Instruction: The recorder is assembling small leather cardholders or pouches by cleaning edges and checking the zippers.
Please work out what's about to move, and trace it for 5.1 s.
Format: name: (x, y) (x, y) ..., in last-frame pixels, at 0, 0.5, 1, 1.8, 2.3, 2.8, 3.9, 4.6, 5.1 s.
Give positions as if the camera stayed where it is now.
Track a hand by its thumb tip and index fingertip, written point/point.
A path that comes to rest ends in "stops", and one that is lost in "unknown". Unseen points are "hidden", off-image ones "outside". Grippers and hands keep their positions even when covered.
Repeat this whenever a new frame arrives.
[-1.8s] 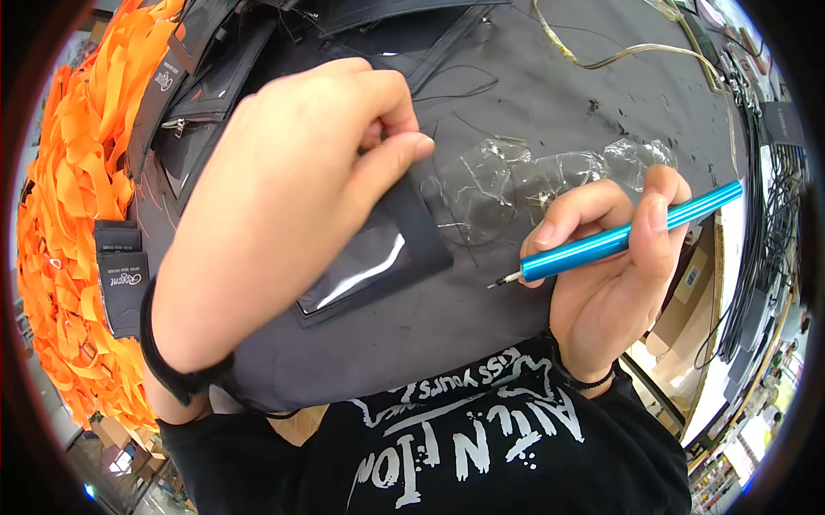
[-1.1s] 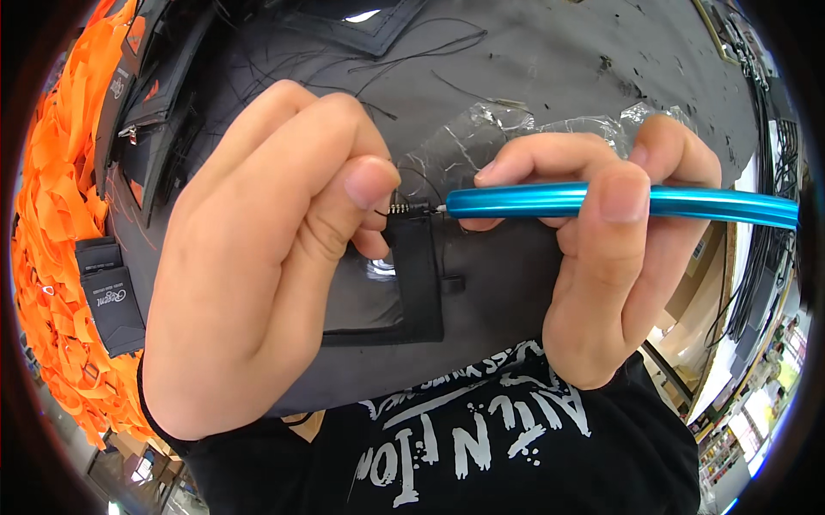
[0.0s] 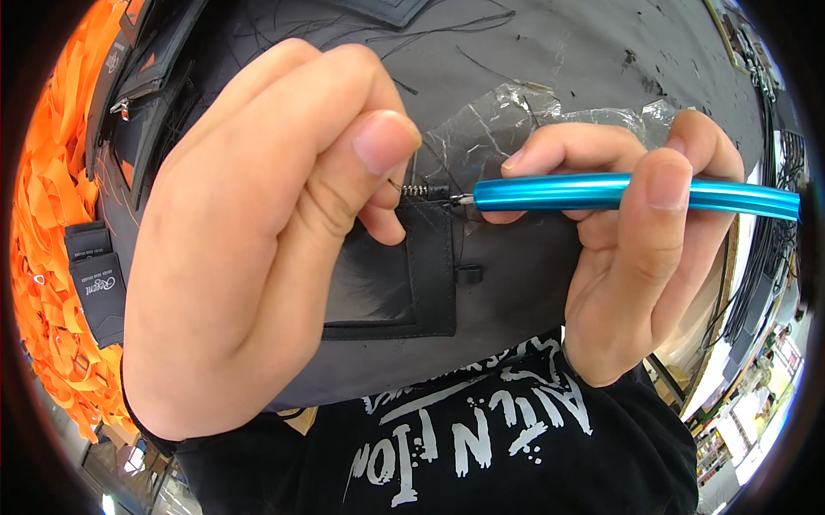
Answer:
blue thread-burning pen: (628, 192) (646, 215) (684, 212) (475, 280) (433, 268) (424, 268) (733, 175) (737, 178) (751, 226)
black zippered leather cardholder: (370, 265) (370, 265) (417, 250) (396, 276) (360, 273) (360, 273) (122, 299) (101, 294) (101, 294)
black zippered leather cardholder: (106, 93) (106, 93) (106, 93) (106, 93) (106, 93) (106, 93) (106, 93) (109, 96) (219, 286)
left hand: (385, 90)/(368, 172) (176, 104)/(225, 165) (291, 298)/(250, 214) (263, 300)/(266, 288) (263, 313)/(270, 294) (260, 316)/(269, 295) (104, 346)/(91, 308) (109, 127)/(97, 126) (178, 298)/(174, 262)
right hand: (710, 171)/(655, 112) (722, 174)/(663, 96) (736, 166)/(700, 120) (484, 279)/(514, 176) (484, 320)/(527, 157) (400, 260)/(481, 148) (756, 151)/(734, 133) (762, 155)/(740, 138) (776, 209)/(763, 192)

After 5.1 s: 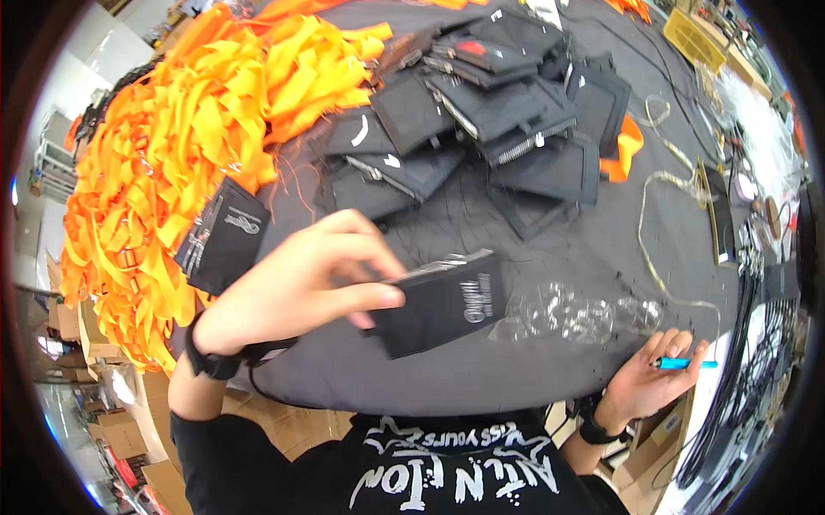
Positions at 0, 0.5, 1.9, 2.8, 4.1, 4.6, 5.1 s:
blue thread-burning pen: (682, 364) (628, 382) (523, 325) (524, 327) (521, 326) (575, 356) (557, 349)
black zippered leather cardholder: (436, 304) (488, 327) stops
left hand: (391, 298)/(395, 282) (412, 303)/(455, 270) (409, 330)/(398, 312) (419, 315)/(421, 301) (421, 326)/(419, 315) (441, 379)/(445, 344) (428, 377)/(441, 368)
right hand: (705, 351)/(693, 342) (665, 362)/(655, 344) (533, 319)/(544, 303) (531, 320)/(546, 302) (524, 320)/(542, 301) (612, 334)/(589, 320) (544, 341)/(551, 333)

